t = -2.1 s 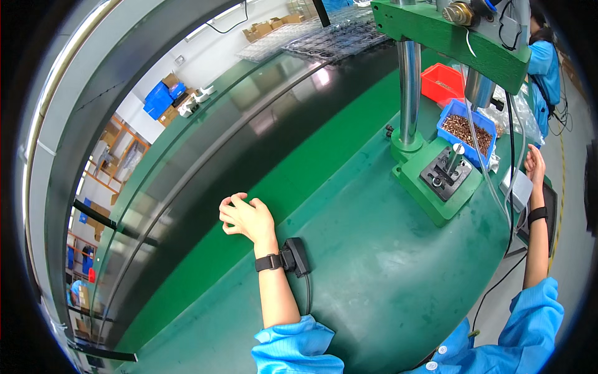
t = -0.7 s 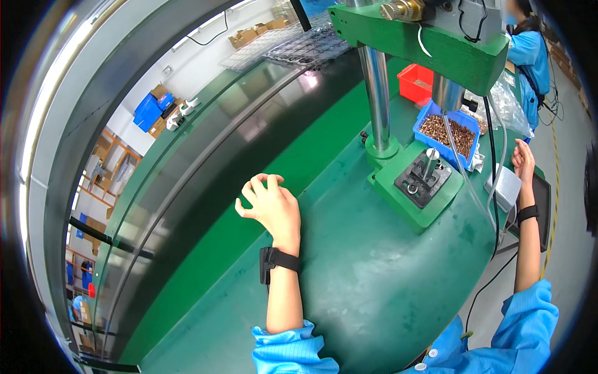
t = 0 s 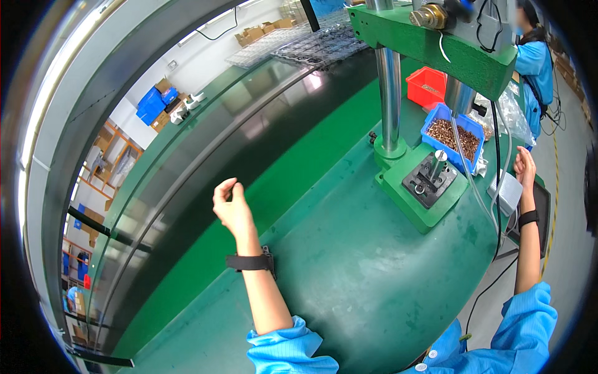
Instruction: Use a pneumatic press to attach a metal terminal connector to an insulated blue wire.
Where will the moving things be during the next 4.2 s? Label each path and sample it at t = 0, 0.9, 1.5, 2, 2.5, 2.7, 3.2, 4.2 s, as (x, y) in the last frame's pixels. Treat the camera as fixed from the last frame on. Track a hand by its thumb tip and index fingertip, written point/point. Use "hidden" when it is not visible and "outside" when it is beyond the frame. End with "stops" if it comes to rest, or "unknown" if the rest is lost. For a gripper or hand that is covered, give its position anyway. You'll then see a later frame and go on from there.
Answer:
left hand: (237, 183)/(233, 179) (246, 207)/(245, 203) (257, 212)/(255, 208) (257, 210)/(256, 208) (256, 209)/(256, 207) (256, 209)/(256, 207) (258, 207)/(261, 207) (258, 206)/(262, 206)

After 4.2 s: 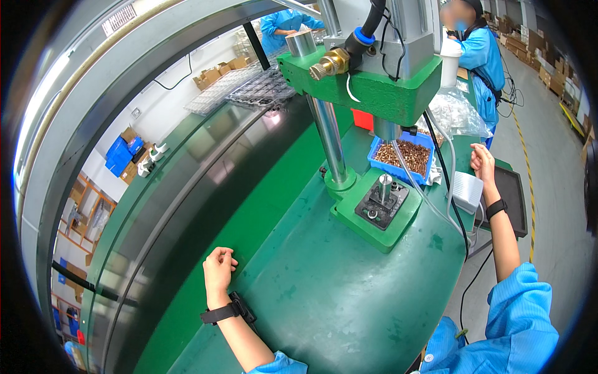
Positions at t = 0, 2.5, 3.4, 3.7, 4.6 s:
right hand: (477, 146)/(472, 144) (476, 146)/(472, 144) (387, 134)/(372, 129) (110, 202)/(120, 189) (370, 107)/(366, 108)

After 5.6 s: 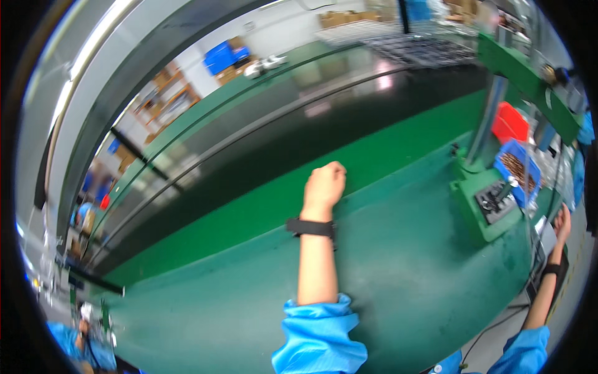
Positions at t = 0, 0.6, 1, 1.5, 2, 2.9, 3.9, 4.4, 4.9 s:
white cloth rag: (532, 211) (532, 211) (532, 211) (532, 211) (532, 211) (531, 211) (552, 215) stops

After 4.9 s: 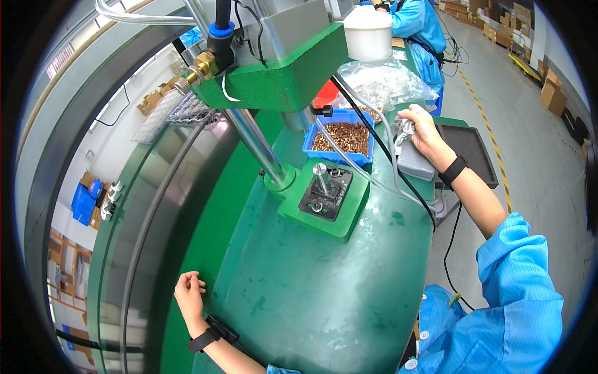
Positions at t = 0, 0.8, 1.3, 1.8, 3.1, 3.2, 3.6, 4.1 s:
white cloth rag: (404, 132) (401, 137) (400, 128) (389, 147) stops
right hand: (402, 114)/(410, 114) (413, 97)/(415, 111) (410, 83)/(392, 108) (389, 134)/(391, 126) (369, 92)/(368, 80) (368, 93)/(367, 81) (366, 113)/(369, 109) (368, 121)/(369, 118)

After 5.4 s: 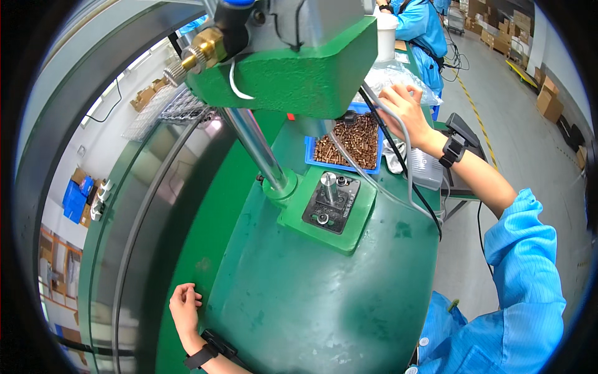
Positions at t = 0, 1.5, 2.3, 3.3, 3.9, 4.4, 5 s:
right hand: (379, 112)/(377, 104) (387, 115)/(385, 107) (376, 116)/(378, 107) (376, 113)/(379, 108) (383, 128)/(378, 113) (380, 160)/(373, 154) (376, 171)/(376, 164)

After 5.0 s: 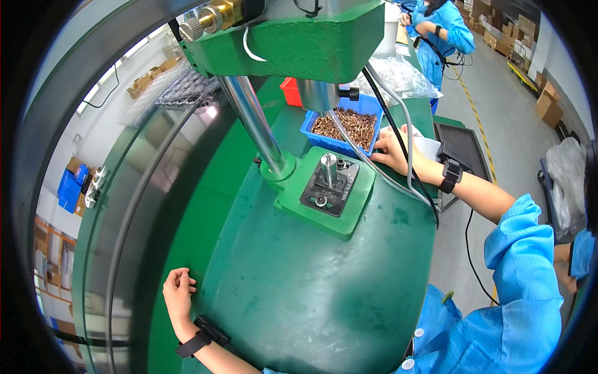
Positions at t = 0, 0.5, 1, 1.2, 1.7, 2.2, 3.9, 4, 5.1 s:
right hand: (375, 159)/(375, 151) (372, 154)/(374, 152) (372, 124)/(376, 118) (354, 127)/(354, 113) (358, 170)/(352, 167) (360, 163)/(358, 164) (374, 174)/(376, 172) (375, 174)/(377, 172) (389, 135)/(388, 125)

